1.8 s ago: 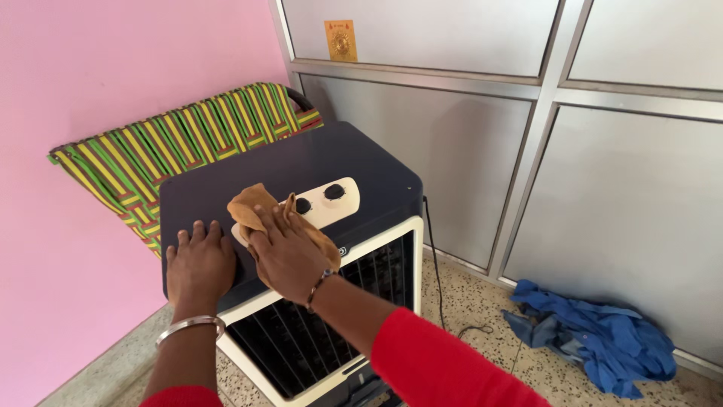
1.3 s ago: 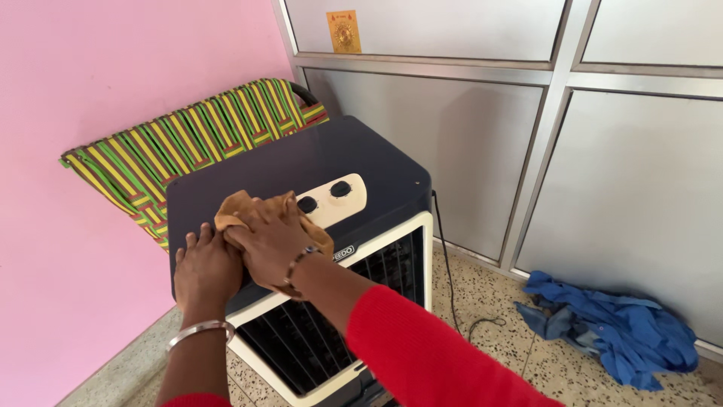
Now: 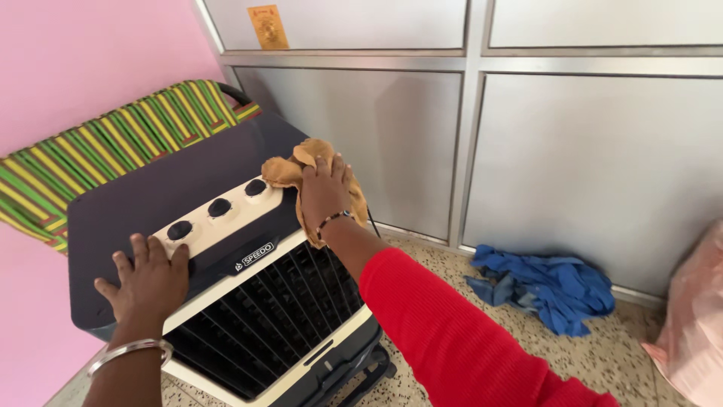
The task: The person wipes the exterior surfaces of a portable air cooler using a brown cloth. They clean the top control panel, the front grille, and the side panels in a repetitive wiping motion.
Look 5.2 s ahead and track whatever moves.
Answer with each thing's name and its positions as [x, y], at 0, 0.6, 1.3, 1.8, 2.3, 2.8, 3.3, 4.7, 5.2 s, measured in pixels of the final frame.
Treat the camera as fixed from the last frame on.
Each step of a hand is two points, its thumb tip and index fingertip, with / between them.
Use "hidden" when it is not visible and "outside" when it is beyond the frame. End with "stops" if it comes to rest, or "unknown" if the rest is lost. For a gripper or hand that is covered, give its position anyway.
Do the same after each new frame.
brown cloth: [316, 187] [222, 243] [320, 194] [286, 210] [262, 239] [241, 244] [282, 220] [205, 310] [288, 256]
left hand: [180, 249]/[149, 238] [167, 261]/[153, 242] [181, 251]/[142, 256] [204, 244]/[150, 236] [204, 255]/[158, 237] [205, 251]/[158, 241] [190, 272]/[161, 246] [193, 279]/[174, 251] [196, 270]/[173, 242]
right hand: [305, 184]/[311, 174] [216, 284]/[204, 267] [321, 188]/[320, 182] [265, 242]/[264, 221] [259, 266]/[253, 255] [205, 227]/[202, 213] [309, 246]/[290, 235] [165, 371]/[141, 364] [298, 283]/[283, 291]

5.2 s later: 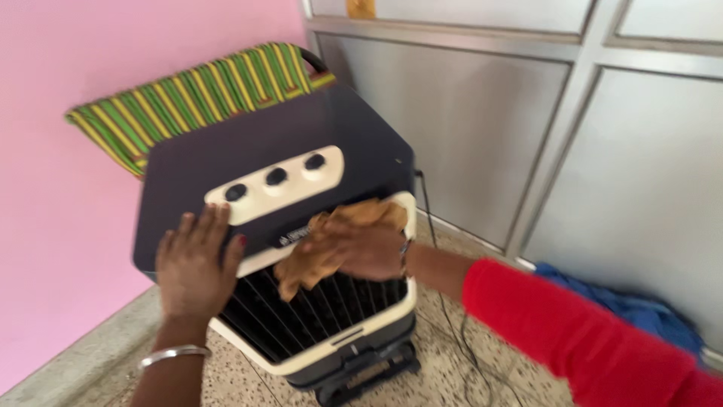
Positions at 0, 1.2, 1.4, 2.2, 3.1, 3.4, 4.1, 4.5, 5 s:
brown cloth: [333, 240] [287, 281] [279, 288] [251, 296] [417, 199] [427, 194] [418, 262] [416, 269] [425, 230]
left hand: [243, 238]/[226, 205] [245, 238]/[228, 225] [249, 244]/[228, 227] [342, 255]/[339, 219] [421, 193]/[403, 153] [440, 201]/[428, 158] [418, 228]/[409, 213] [414, 237]/[407, 222] [413, 223]/[419, 199]
right hand: [339, 270]/[323, 275] [236, 329]/[218, 319] [297, 309]/[265, 309] [268, 320]/[282, 311] [391, 226]/[394, 198] [384, 217]/[398, 191] [403, 273]/[423, 250] [401, 278]/[420, 259] [395, 230]/[413, 211]

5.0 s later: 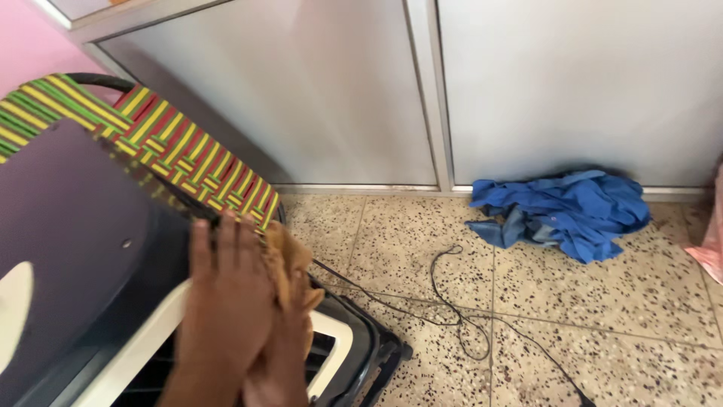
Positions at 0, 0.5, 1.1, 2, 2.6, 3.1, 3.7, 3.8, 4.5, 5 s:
brown cloth: [288, 277] [313, 294] [338, 324] [265, 362] [285, 374] outside outside outside outside outside
left hand: [261, 279]/[256, 230] [292, 281]/[272, 239] [308, 280]/[289, 248] [234, 386]/[233, 311] outside/[182, 392] outside outside outside outside outside
right hand: [232, 310]/[254, 257] [293, 318]/[301, 278] [315, 334]/[319, 321] outside/[211, 356] [263, 395]/[239, 395] outside outside outside outside outside

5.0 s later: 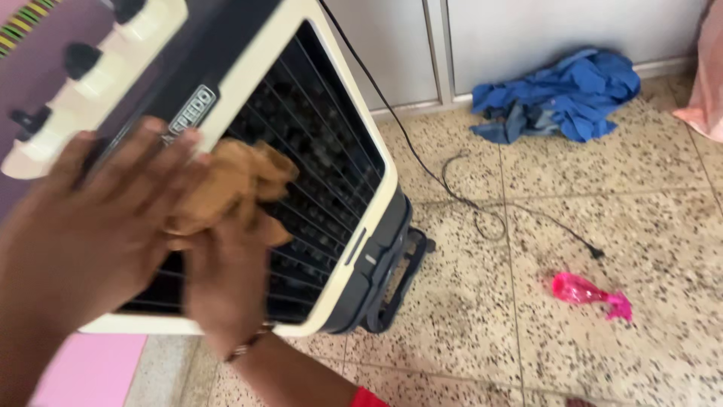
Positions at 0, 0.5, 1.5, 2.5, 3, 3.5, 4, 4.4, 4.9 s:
brown cloth: [232, 192] [259, 237] [238, 245] [246, 267] [151, 272] [248, 287] [315, 302] [272, 326] [78, 332]
left hand: [181, 235]/[201, 162] [154, 229]/[150, 154] [161, 237]/[125, 147] [150, 252]/[123, 171] [78, 303]/[76, 219] [192, 312]/[215, 248] [280, 314]/[302, 274] [230, 354]/[249, 278] [27, 326]/[51, 240]
right hand: [187, 218]/[180, 205] [225, 261]/[218, 247] [192, 276]/[187, 250] [213, 284]/[220, 260] [90, 332]/[81, 287] [210, 324]/[210, 283] [277, 320]/[295, 291] [248, 348]/[245, 320] outside/[38, 310]

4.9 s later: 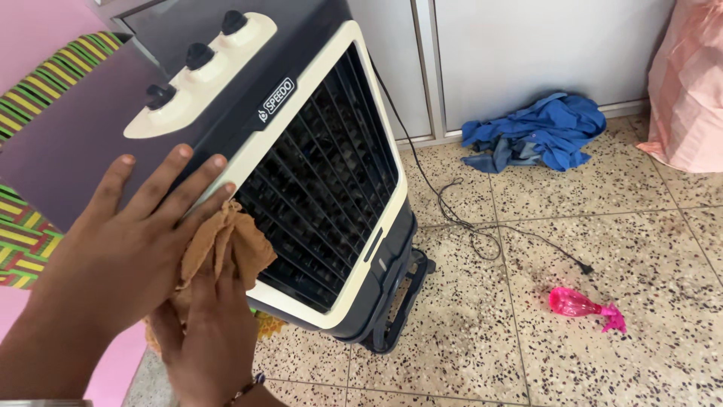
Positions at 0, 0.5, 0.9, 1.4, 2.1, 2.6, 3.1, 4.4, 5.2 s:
brown cloth: [224, 251] [282, 285] [322, 305] [355, 314] [356, 288] [389, 244] [398, 202] [313, 170] [337, 172]
left hand: [190, 244]/[222, 182] [253, 281]/[267, 225] [307, 299]/[320, 255] [340, 308]/[352, 274] [335, 273]/[355, 247] [365, 247]/[377, 219] [390, 210]/[391, 180] [271, 184]/[278, 128] [322, 187]/[331, 143]
right hand: [139, 294]/[203, 231] [220, 332]/[249, 288] [280, 334]/[301, 294] [321, 324]/[331, 302] [345, 294]/[355, 270] [380, 242]/[387, 226] [398, 183]/[406, 172] [302, 177]/[310, 154] [319, 181]/[327, 161]

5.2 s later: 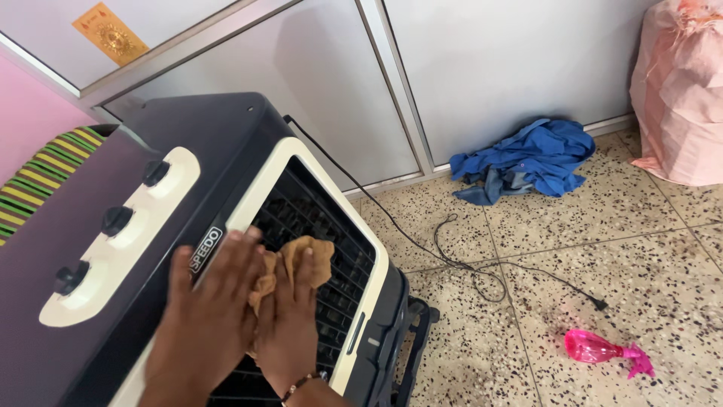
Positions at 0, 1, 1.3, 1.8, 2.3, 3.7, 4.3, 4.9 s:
brown cloth: [291, 271] [305, 279] [289, 219] [292, 203] [336, 231] [316, 171] [345, 198] [366, 257]
left hand: [270, 302]/[276, 248] [314, 274]/[318, 216] [253, 228]/[273, 169] [282, 206]/[281, 151] [324, 237]/[325, 192] [296, 205]/[292, 141] [342, 222]/[338, 188] [355, 246]/[359, 208]
right hand: [269, 289]/[280, 258] [312, 276]/[313, 259] [277, 225]/[281, 199] [295, 206]/[302, 171] [333, 244]/[337, 213] [316, 172]/[325, 141] [338, 217]/[351, 187] [363, 260]/[367, 250]

